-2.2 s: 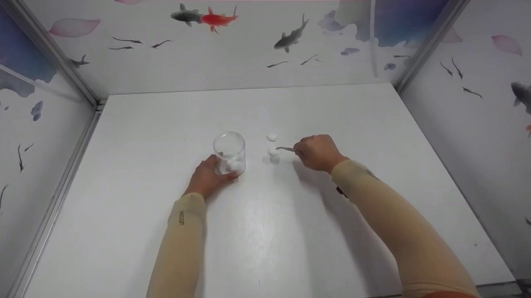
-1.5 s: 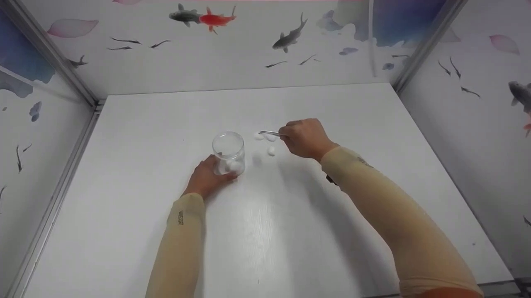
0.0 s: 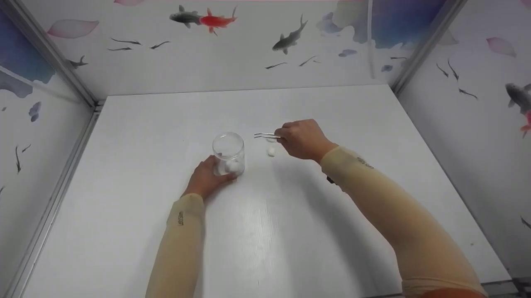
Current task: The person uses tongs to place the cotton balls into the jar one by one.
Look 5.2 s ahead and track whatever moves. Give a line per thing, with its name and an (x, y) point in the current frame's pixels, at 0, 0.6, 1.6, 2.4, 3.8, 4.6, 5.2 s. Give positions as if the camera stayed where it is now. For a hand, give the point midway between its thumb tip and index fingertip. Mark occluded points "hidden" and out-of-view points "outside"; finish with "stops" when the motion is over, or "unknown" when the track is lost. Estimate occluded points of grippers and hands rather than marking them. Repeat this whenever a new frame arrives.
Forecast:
metal tweezers: (267, 136) (288, 146) (285, 148) (283, 150) (284, 144) (256, 133) (249, 141)
white cotton ball: (271, 151) (271, 151) (271, 151) (271, 151) (272, 147) (240, 135) hidden
right hand: (282, 140) (300, 151) (296, 151) (295, 153) (297, 147) (269, 137) (263, 144)

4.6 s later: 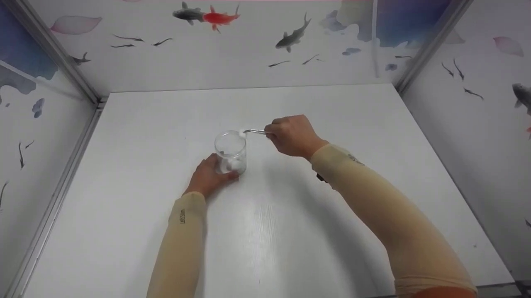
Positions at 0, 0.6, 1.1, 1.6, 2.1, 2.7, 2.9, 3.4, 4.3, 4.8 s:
metal tweezers: (258, 132) (251, 139) (263, 134) (282, 137) (287, 138) (286, 136) (285, 136) (284, 137) (278, 129) (254, 137)
white cotton ball: (273, 136) (273, 136) (273, 136) (273, 136) (273, 136) (273, 136) (273, 136) (273, 136) (265, 128) (238, 136)
right hand: (271, 136) (266, 142) (278, 139) (295, 142) (299, 143) (297, 139) (296, 139) (296, 140) (291, 133) (269, 139)

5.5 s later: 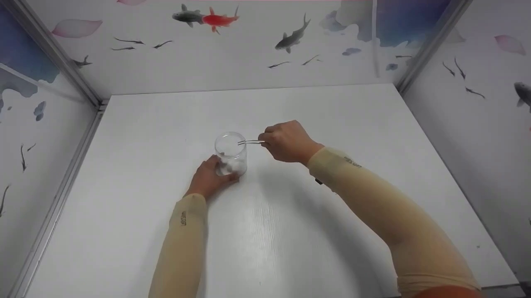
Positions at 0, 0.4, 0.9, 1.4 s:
metal tweezers: (252, 142) (262, 132) (290, 144) (281, 153)
right hand: (268, 144) (277, 136) (301, 149) (292, 159)

